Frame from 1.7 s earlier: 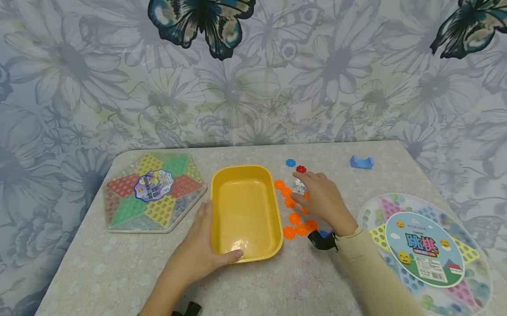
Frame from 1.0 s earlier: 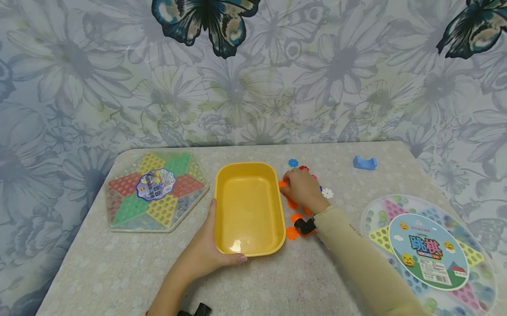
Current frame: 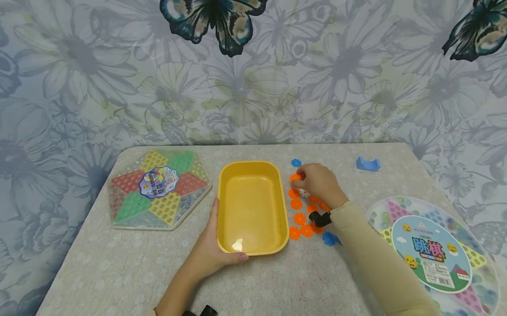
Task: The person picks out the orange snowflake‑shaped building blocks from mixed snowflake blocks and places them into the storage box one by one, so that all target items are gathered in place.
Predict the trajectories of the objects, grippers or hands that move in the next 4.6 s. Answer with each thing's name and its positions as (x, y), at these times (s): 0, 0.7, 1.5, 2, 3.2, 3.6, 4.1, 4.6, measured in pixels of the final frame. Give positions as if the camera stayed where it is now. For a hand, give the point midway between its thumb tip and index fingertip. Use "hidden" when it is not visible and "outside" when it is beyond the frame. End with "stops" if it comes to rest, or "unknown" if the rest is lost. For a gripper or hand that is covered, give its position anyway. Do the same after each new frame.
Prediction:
orange snowflake block: (295, 177) (249, 163) (234, 184) stops
orange snowflake block: (294, 193) (294, 193) (294, 193) hidden (293, 193) (293, 191) (294, 189) (276, 165)
right hand: (288, 179) (242, 168) (230, 188) (238, 168) (285, 194) (285, 194) (286, 192) (267, 169)

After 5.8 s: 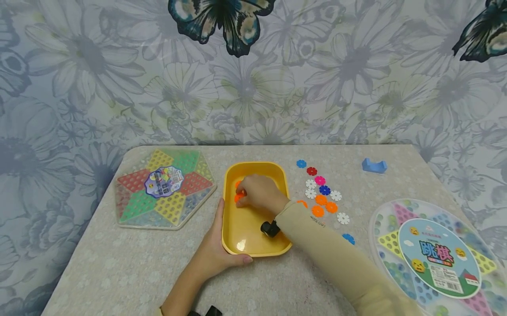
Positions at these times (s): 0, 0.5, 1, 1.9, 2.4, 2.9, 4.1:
orange snowflake block: (321, 199) (321, 199) (321, 199) (321, 199) (320, 198) (317, 198) (273, 179)
right hand: (231, 201) (233, 190) (284, 177) (315, 202) (313, 201) (309, 201) (266, 182)

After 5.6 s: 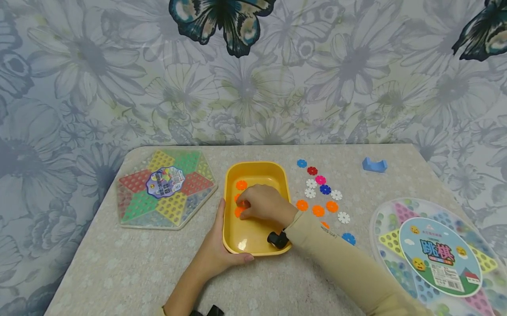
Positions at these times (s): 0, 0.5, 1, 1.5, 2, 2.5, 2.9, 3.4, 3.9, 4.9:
orange snowflake block: (302, 205) (302, 205) (302, 205) (302, 205) (303, 205) (306, 201) (288, 182) (250, 203) (240, 220) (239, 226)
right hand: (233, 211) (254, 177) (291, 188) (294, 206) (295, 207) (297, 204) (280, 187) (241, 210) (233, 222) (241, 199)

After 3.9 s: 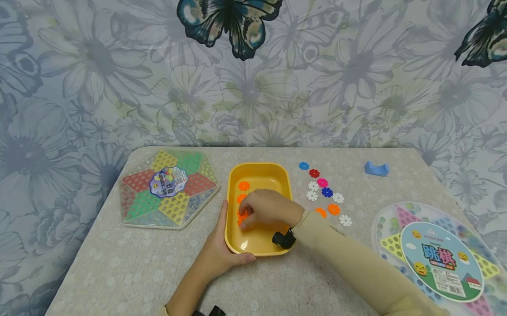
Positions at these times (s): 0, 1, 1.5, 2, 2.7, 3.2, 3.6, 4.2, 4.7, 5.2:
orange snowflake block: (308, 222) (308, 222) (308, 222) (308, 222) (309, 219) (310, 222) (307, 200) (265, 220) (248, 240) (240, 244)
right hand: (236, 222) (244, 200) (294, 192) (301, 220) (301, 221) (301, 225) (299, 206) (258, 224) (240, 243) (232, 247)

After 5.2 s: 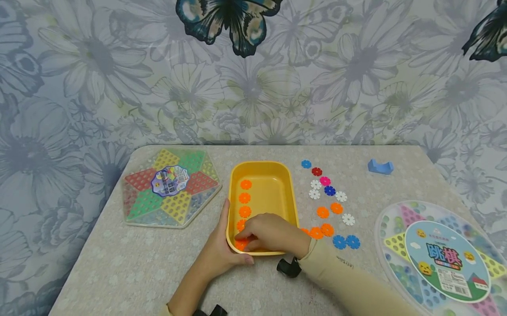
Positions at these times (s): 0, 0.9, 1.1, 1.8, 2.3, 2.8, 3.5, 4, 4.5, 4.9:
orange snowflake block: (322, 212) (322, 212) (322, 212) (322, 213) (322, 213) (322, 214) (312, 197) (282, 176) (270, 179) (266, 182)
right hand: (233, 246) (297, 202) (311, 208) (315, 214) (315, 215) (314, 215) (305, 201) (274, 178) (263, 183) (259, 184)

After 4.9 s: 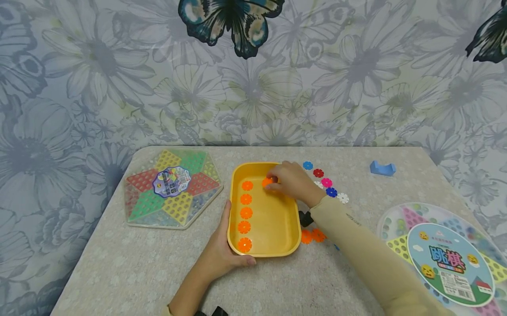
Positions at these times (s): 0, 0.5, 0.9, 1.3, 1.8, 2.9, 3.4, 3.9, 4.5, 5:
orange snowflake block: (307, 237) (307, 237) (307, 237) (307, 237) (307, 237) (306, 239) (306, 240) (315, 220) (285, 188) (269, 193)
right hand: (260, 185) (263, 191) (265, 190) (268, 177) (297, 213) (299, 240) (298, 243) (307, 222) (277, 191) (260, 196)

